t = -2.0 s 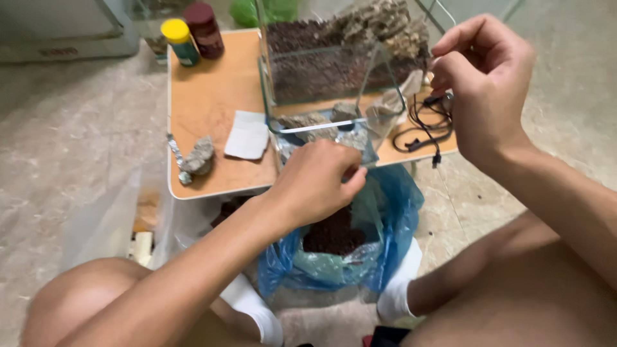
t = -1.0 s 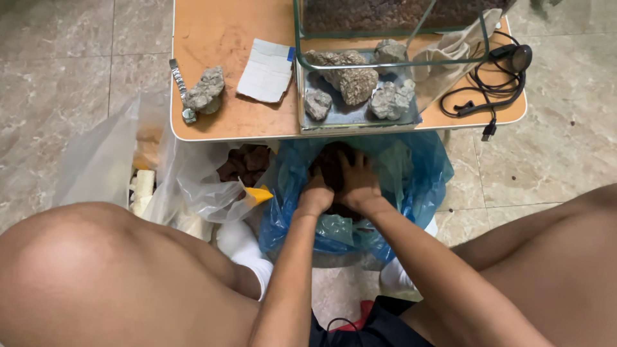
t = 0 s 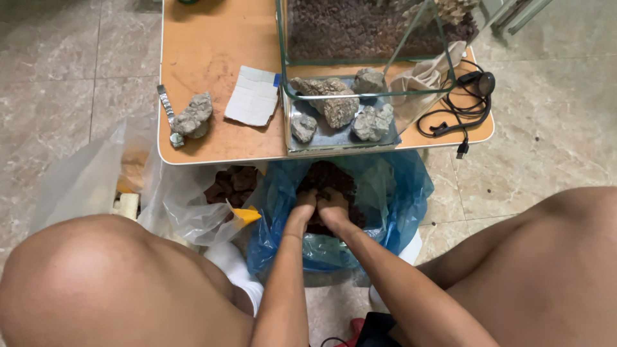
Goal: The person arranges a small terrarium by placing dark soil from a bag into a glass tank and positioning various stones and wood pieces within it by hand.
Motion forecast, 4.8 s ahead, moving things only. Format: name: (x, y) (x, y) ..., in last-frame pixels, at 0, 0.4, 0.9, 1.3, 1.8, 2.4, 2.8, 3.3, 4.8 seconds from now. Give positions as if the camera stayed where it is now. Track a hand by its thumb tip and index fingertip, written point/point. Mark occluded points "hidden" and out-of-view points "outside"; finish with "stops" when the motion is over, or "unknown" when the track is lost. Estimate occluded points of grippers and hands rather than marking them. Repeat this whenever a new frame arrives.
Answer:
handful of dark soil granules: hidden (315, 197) (322, 187) (346, 176) outside outside outside outside outside
left hand: (321, 189)/(321, 198) (315, 180)/(314, 188) (315, 180)/(313, 189) (340, 174)/(346, 190) outside/(350, 18) outside/(323, 27) outside/(317, 9) outside outside
right hand: (321, 194)/(319, 195) (313, 189)/(309, 196) (323, 186)/(324, 192) (345, 165)/(337, 184) outside/(345, 13) (325, 36)/(333, 53) (294, 75)/(299, 78) (308, 82)/(313, 90) (281, 58)/(281, 55)

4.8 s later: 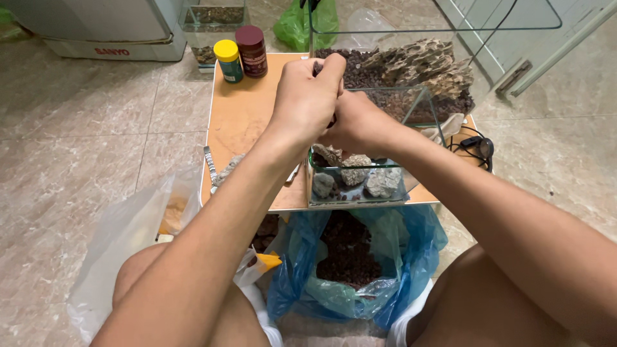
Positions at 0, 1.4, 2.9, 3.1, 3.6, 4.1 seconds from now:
handful of dark soil granules: (317, 67) (310, 70) (315, 71) (318, 73) (320, 80) (349, 84)
left hand: (340, 66)/(336, 92) (333, 69)/(337, 92) (340, 71)/(344, 94) (339, 71)/(344, 95) (340, 83)/(339, 108) (365, 71)/(357, 106)
right hand: (318, 135)/(317, 132) (329, 133)/(327, 135) (328, 165)/(321, 165) (328, 164)/(319, 167) (336, 148)/(317, 143) (351, 91)/(329, 120)

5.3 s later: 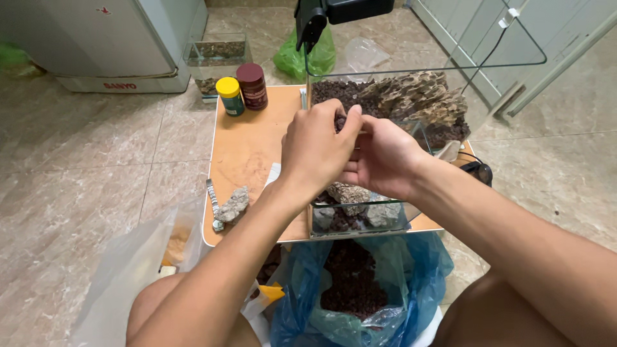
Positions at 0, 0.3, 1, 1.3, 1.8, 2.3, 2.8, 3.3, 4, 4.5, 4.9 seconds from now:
handful of dark soil granules: (340, 122) (339, 125) (335, 123) (339, 124) (355, 152) (376, 154) (397, 157) hidden hidden (387, 146) (368, 142)
left hand: (358, 109)/(342, 136) (357, 110)/(345, 134) (350, 108)/(345, 131) (358, 105)/(345, 130) (359, 103)/(345, 133) (359, 106)/(348, 133) (411, 105)/(399, 131) (371, 149)/(355, 163) (376, 116)/(369, 147) (374, 120)/(384, 124) (354, 152)/(364, 145)
right hand: (350, 117)/(329, 139) (349, 122)/(331, 139) (346, 124)/(329, 143) (350, 117)/(335, 135) (346, 121)/(332, 139) (360, 121)/(345, 139) (389, 115)/(371, 132) (387, 171)/(382, 177) (374, 160)/(356, 163) (368, 131)/(366, 140) (368, 148)/(369, 150)

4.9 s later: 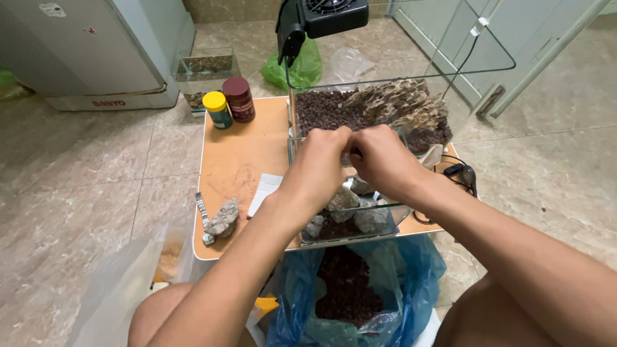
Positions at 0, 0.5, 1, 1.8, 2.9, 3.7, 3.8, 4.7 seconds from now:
handful of dark soil granules: (353, 151) (352, 148) (360, 157) (355, 169) hidden hidden hidden hidden
left hand: (339, 161)/(348, 155) (320, 155)/(334, 150) (359, 165)/(366, 161) (354, 177)/(354, 180) (328, 165)/(324, 171) (359, 263)/(354, 278) (356, 265)/(355, 271) (331, 289)/(328, 291)
right hand: (353, 157)/(354, 159) (346, 153)/(348, 152) (365, 170)/(362, 169) (362, 178)/(363, 181) (311, 197)/(304, 200) (357, 278)/(369, 280) (360, 283)/(369, 281) (344, 290)/(359, 301)

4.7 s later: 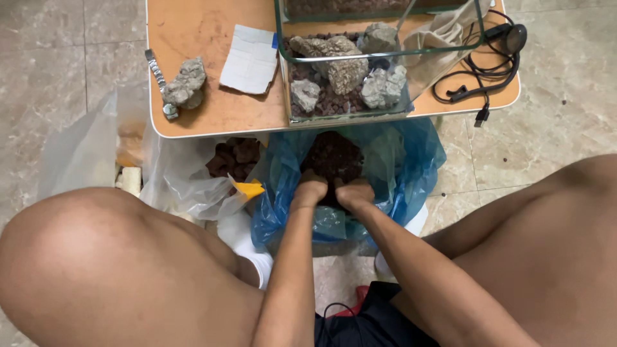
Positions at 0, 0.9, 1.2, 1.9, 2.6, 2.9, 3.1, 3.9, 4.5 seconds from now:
handful of dark soil granules: hidden (324, 160) (330, 152) (350, 113) outside outside outside outside outside
left hand: (324, 177)/(320, 179) (318, 148)/(316, 154) (320, 143)/(319, 150) (355, 112)/(360, 138) outside outside outside outside outside
right hand: (336, 178)/(350, 189) (326, 152)/(334, 158) (332, 151)/(337, 157) (357, 118)/(378, 128) outside (385, 11)/(407, 4) (396, 6)/(412, 3) (398, 7)/outside (399, 4)/outside

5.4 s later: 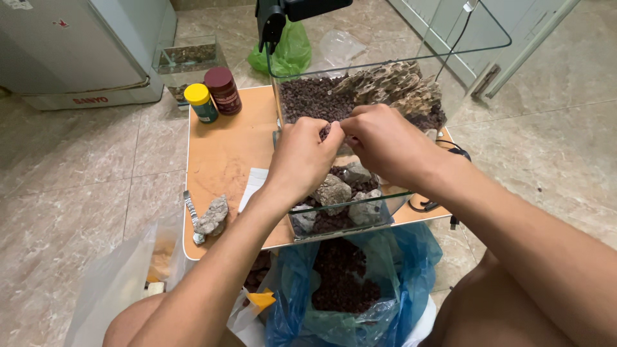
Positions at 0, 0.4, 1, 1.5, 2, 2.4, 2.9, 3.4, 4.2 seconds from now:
handful of dark soil granules: (325, 131) (326, 131) (326, 132) (326, 131) (329, 130) (335, 110) (345, 110) (327, 104) (323, 108)
left hand: (334, 125)/(324, 158) (335, 124)/(328, 159) (338, 127)/(328, 160) (335, 126)/(325, 160) (342, 122)/(330, 155) (346, 95)/(346, 127) (356, 98)/(346, 124) (339, 93)/(336, 129) (333, 96)/(335, 130)
right hand: (353, 143)/(350, 143) (358, 157)/(352, 159) (377, 195)/(368, 184) (368, 201)/(363, 184) (372, 159)/(366, 154) (341, 109)/(320, 139) (343, 128)/(335, 139) (376, 188)/(374, 203) (379, 198)/(382, 188)

